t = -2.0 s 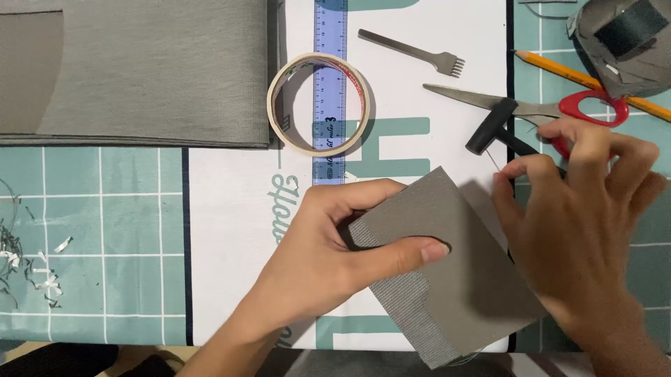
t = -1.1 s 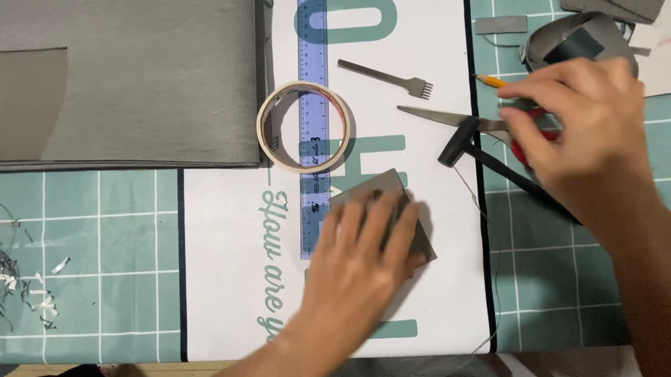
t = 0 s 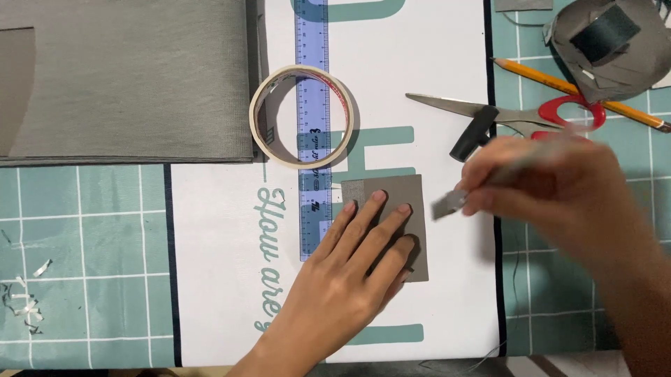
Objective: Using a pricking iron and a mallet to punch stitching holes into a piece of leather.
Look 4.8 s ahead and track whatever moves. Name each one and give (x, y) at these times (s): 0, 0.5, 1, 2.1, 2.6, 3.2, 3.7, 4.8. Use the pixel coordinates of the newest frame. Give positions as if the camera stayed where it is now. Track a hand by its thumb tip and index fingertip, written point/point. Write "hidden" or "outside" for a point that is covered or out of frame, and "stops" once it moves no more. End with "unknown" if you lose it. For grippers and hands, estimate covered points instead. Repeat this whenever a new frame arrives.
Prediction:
steel pricking iron: (503, 173) (493, 182) (489, 175) (487, 182) (483, 186) (471, 185) (464, 183) (453, 206)
black mallet: (482, 136) (482, 136) (482, 136) (482, 136) (482, 136) (482, 136) (482, 136) (559, 165)
left hand: (403, 264)/(405, 245) (409, 268)/(410, 214) (411, 268)/(409, 213) (411, 270)/(410, 212) (412, 270)/(410, 213) (412, 270)/(408, 213) (409, 269)/(406, 212) (446, 201)/(446, 186)
right hand: (466, 203)/(464, 196) (460, 195)/(458, 180) (458, 190)/(459, 176) (456, 193)/(452, 175) (453, 199)/(462, 195) (446, 193)/(439, 178) (437, 187)/(432, 179) (582, 192)/(584, 184)

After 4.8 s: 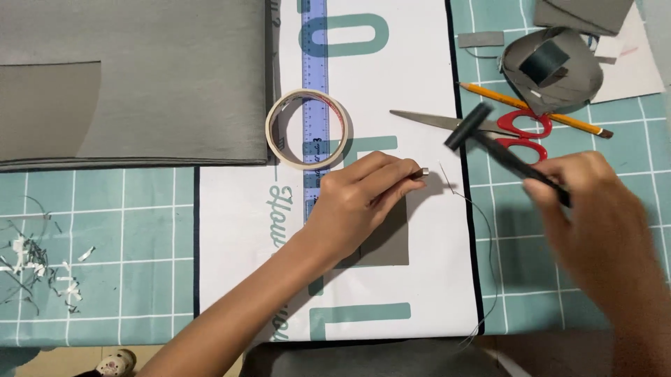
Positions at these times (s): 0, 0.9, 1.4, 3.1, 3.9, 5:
small grey leather piece: (382, 235) (382, 235) (382, 235) (382, 235) (382, 235) (400, 248)
steel pricking iron: (414, 175) (414, 173) (410, 178) (409, 175) (423, 170) (433, 212)
black mallet: (514, 162) (502, 198) (525, 190) (514, 183) (512, 126) (512, 126)
left hand: (419, 185)/(417, 171) (418, 187)/(414, 171) (420, 187)/(415, 171) (416, 185)/(411, 170) (416, 180)/(414, 169) (387, 193)/(389, 166)
right hand: (534, 183)/(537, 179) (567, 255)/(548, 243) (582, 253)/(570, 253) (553, 233)/(535, 230) (403, 176)/(415, 163) (430, 227)/(439, 208)

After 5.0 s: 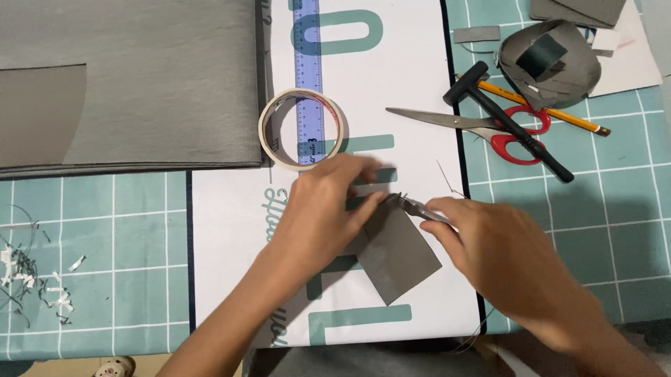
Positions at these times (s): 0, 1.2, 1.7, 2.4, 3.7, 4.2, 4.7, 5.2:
small grey leather piece: (396, 249) (374, 221) (370, 216) (378, 215) (368, 205) (370, 204) (382, 200) (383, 202)
steel pricking iron: (428, 213) (421, 193) (416, 196) (417, 191) (440, 247) (440, 237) stops
left hand: (380, 195)/(382, 167) (392, 199)/(402, 186) (388, 198)/(397, 185) (396, 200)/(402, 186) (398, 270)/(413, 269) (405, 251)/(412, 246) (402, 247)/(414, 237) (394, 253)/(416, 242)
right hand: (425, 228)/(434, 208) (441, 210)/(437, 202) (430, 208)/(428, 199) (425, 203)/(429, 195) (454, 224)/(443, 223) (468, 217)/(447, 218) (479, 218)/(449, 219) (470, 229)/(449, 228)

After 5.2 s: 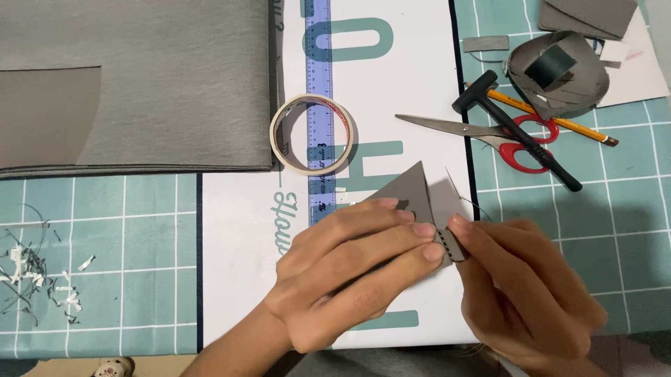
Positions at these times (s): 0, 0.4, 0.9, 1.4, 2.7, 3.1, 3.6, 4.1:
small grey leather piece: (401, 205) (398, 206) (386, 250) (398, 237) stops
steel pricking iron: (455, 244) (451, 241) (478, 232) (433, 176) (454, 177) (454, 177) (451, 178) (453, 185)
left hand: (413, 256)/(434, 246) (393, 268)/(432, 240) (426, 232)/(433, 214) (397, 207)/(392, 178) (393, 225)/(396, 205) stops
right hand: (484, 234)/(463, 233) (469, 233)/(457, 227) (485, 234)/(475, 199) (428, 188)/(424, 178) (435, 176)/(421, 192) (433, 175)/(440, 216) (431, 176)/(437, 217) (432, 182)/(436, 217)

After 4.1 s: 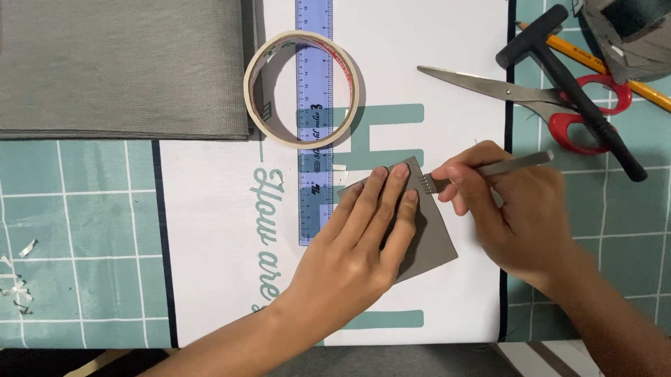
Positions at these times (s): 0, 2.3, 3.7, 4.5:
steel pricking iron: (486, 171) (450, 194) (441, 196) (411, 207)
black mallet: hidden (545, 202) (576, 203) (515, 259)
left hand: (400, 218)/(408, 193) (465, 210)/(459, 189) (469, 207)/(461, 185) (432, 190)/(420, 199)
right hand: (460, 166)/(458, 207) (600, 273)/(598, 235) (597, 265)/(599, 230) (458, 190)/(464, 186)

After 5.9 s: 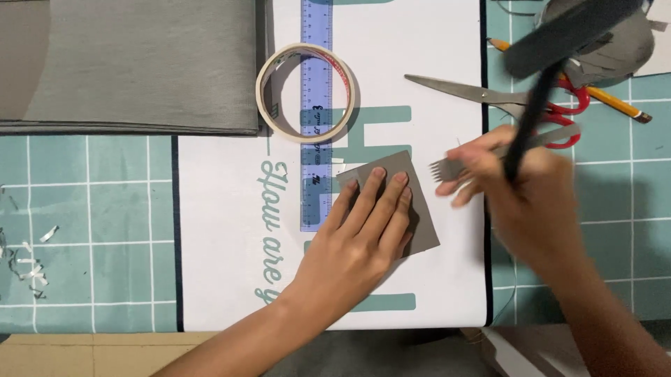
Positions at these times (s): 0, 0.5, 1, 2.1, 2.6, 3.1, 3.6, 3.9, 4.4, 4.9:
steel pricking iron: (503, 151) (480, 167) (476, 167) (474, 177) (474, 180) (473, 180) (473, 172) (471, 169) (469, 177) (466, 183)
black mallet: (540, 94) (482, 125) (457, 126) (434, 143) (434, 145) (435, 147) (445, 131) (430, 130) (423, 141) (414, 154)
left hand: (407, 226)/(406, 193) (407, 223)/(405, 191) (406, 222)/(406, 191) (407, 221)/(405, 194) (407, 224)/(404, 194) (407, 226)/(404, 194) (407, 223)/(403, 194) (406, 224)/(404, 194) (406, 222)/(403, 193) (410, 205)/(412, 180)
right hand: (468, 147)/(451, 174) (448, 165)/(437, 182) (446, 165)/(440, 196) (437, 176)/(429, 182) (437, 182)/(429, 184) (438, 179)/(430, 183) (440, 167)/(434, 198) (438, 171)/(436, 191) (431, 180)/(437, 192) (427, 184)/(435, 186)

